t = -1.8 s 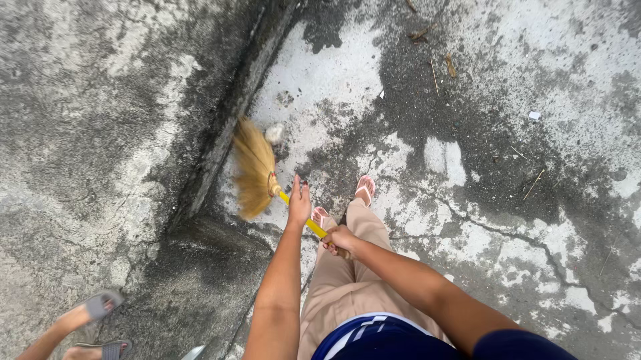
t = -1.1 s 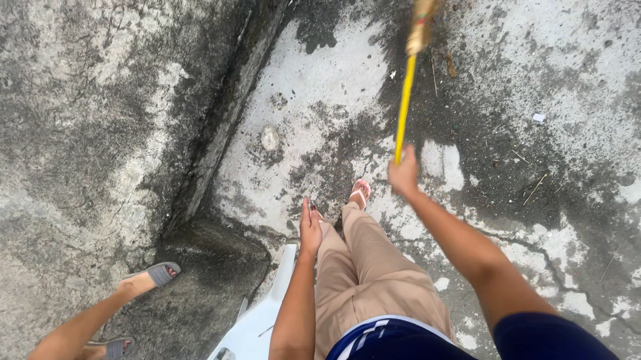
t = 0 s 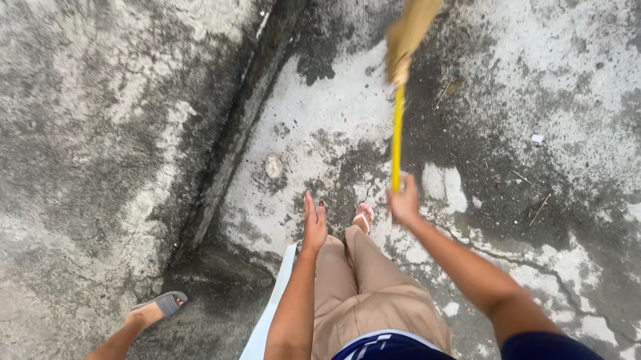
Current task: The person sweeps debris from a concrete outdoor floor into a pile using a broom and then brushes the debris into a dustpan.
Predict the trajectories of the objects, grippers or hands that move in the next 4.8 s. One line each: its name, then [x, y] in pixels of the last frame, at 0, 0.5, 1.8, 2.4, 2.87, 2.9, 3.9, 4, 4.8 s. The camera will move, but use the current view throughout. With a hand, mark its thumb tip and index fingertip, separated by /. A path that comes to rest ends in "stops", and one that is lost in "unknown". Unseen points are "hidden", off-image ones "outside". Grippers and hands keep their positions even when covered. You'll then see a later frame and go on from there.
straw broom with yellow handle: [401, 78] [248, 197] [344, 94] [438, 204] [395, 142] [400, 130] [421, 295] [417, 278] [474, 138]
left hand: [321, 205]/[307, 190] [279, 179]/[272, 165] [270, 153]/[267, 138] [303, 153]/[303, 135] [297, 167]/[297, 151] [297, 168]/[297, 151] [336, 166]/[341, 146] [336, 165]/[340, 145] [378, 155]/[383, 135]
right hand: [389, 191]/[397, 179] [286, 212]/[283, 216] [348, 150]/[344, 151] [360, 282]/[370, 285] [369, 174]/[368, 174] [372, 166]/[372, 165] [373, 289]/[370, 293] [383, 267]/[379, 269] [413, 235]/[412, 234]

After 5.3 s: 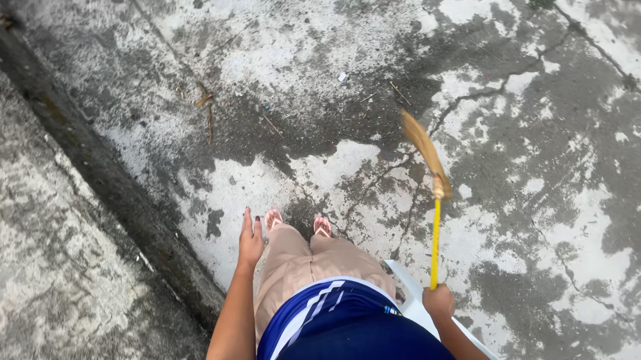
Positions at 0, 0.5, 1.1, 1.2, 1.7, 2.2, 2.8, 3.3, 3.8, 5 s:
straw broom with yellow handle: [438, 189] [443, 235] [298, 127] [280, 112] [424, 148] [357, 122] [343, 91] [446, 144] [312, 35] [338, 23]
left hand: [257, 219]/[247, 206] [274, 201]/[266, 187] [275, 192]/[269, 180] [274, 188]/[269, 177] [288, 154]/[288, 144] [265, 142]/[263, 133] [287, 132]/[288, 124] [292, 128]/[289, 122] [310, 115]/[306, 108] [328, 113]/[322, 107]
right hand: [427, 286]/[434, 286] [432, 246]/[432, 245] [313, 175]/[312, 173] [314, 176]/[313, 165] [399, 250]/[414, 239] [343, 171]/[344, 174] [351, 202]/[358, 190] [415, 183]/[422, 189] [353, 110]/[349, 104] [363, 89]/[361, 86]

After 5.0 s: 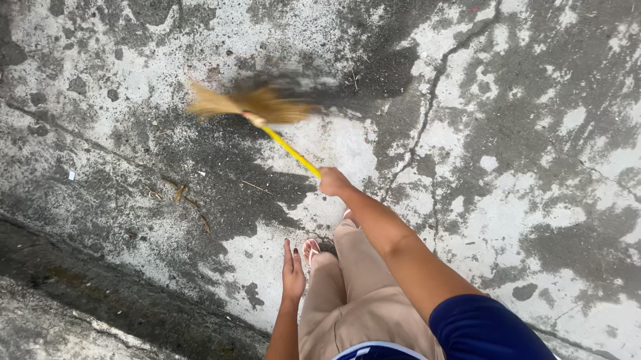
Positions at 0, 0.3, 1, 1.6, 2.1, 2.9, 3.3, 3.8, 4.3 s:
straw broom with yellow handle: [256, 120] [262, 125] [404, 97] [210, 82] [478, 108] [238, 70] [502, 122] [310, 114] [348, 9]
left hand: [296, 255]/[287, 241] [303, 239]/[296, 226] [283, 208]/[278, 196] [265, 161]/[258, 149] [289, 142]/[284, 129] [265, 158]/[260, 149] [275, 162]/[272, 152] [270, 160]/[265, 152] [284, 146]/[280, 138]
right hand: [323, 182]/[319, 175] [358, 219]/[366, 205] [395, 167]/[406, 163] [320, 169]/[308, 153] [435, 183]/[445, 184] [340, 164]/[341, 161] [449, 208]/[466, 205] [301, 176]/[298, 176] [388, 173]/[383, 162]

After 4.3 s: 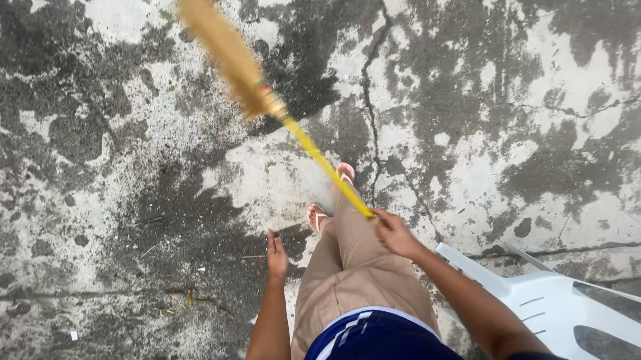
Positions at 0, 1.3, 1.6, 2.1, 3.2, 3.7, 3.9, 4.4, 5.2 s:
straw broom with yellow handle: [278, 110] [172, 122] [299, 32] [331, 56] outside [156, 110] [111, 130] outside [93, 134]
left hand: [277, 233]/[269, 225] [280, 202]/[273, 198] [267, 179]/[260, 175] [229, 184]/[226, 180] [217, 174]/[213, 170] [204, 184]/[200, 181] [199, 179]/[196, 176] [199, 158]/[195, 153] [188, 185]/[187, 184]
right hand: [376, 224]/[367, 215] [280, 152]/[261, 139] [401, 131]/[401, 108] [347, 114]/[351, 113] [369, 72]/[381, 67] [232, 139]/[226, 135] [238, 135]/[226, 128] [359, 81]/[369, 57] [242, 124]/[236, 114]

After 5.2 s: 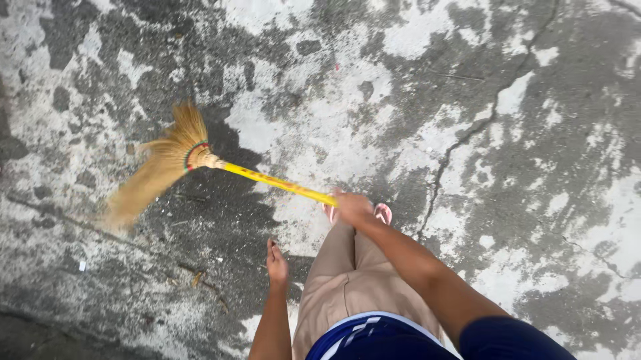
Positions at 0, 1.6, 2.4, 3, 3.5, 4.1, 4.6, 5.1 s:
straw broom with yellow handle: [211, 161] [273, 58] [361, 13] [238, 3] [441, 8] [172, 35] outside [210, 2]
left hand: [274, 241]/[269, 232] [298, 169]/[289, 164] [265, 108]/[258, 103] [242, 56]/[218, 42] [248, 51]/[223, 34] [232, 68]/[208, 54] [214, 52]/[190, 45] [197, 18]/[182, 19]
right hand: [343, 204]/[339, 189] [415, 122]/[414, 130] [366, 87]/[367, 91] [358, 106]/[355, 87] [421, 76]/[430, 80] [294, 92]/[287, 83] [437, 9]/[448, 3] [259, 41]/[258, 45]

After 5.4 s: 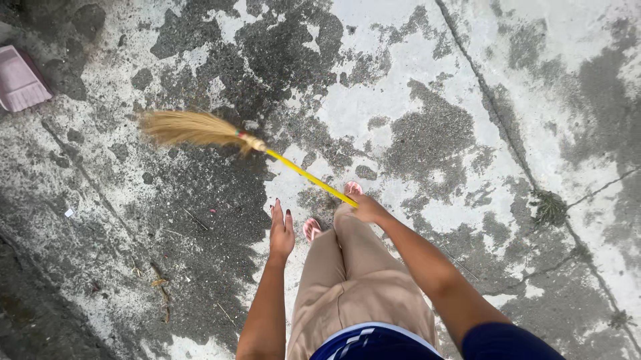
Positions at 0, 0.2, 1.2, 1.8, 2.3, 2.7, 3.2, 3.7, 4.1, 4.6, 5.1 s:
straw broom with yellow handle: [256, 145] [347, 123] [179, 117] [432, 52] [213, 83] [173, 71] outside [159, 12] outside outside outside
left hand: [287, 213]/[276, 200] [292, 203]/[281, 188] [215, 172]/[203, 162] [219, 153]/[209, 143] [196, 152]/[184, 142] [204, 144]/[191, 134] [203, 103]/[191, 95] outside outside outside outside
right hand: [353, 210]/[344, 193] [418, 251]/[419, 228] [261, 161]/[256, 153] [404, 145]/[416, 143] [265, 136]/[263, 132] [302, 134]/[287, 117] [419, 42]/[431, 38] [229, 63]/[233, 68] [313, 28]/[305, 9] outside [202, 31]/[200, 29]

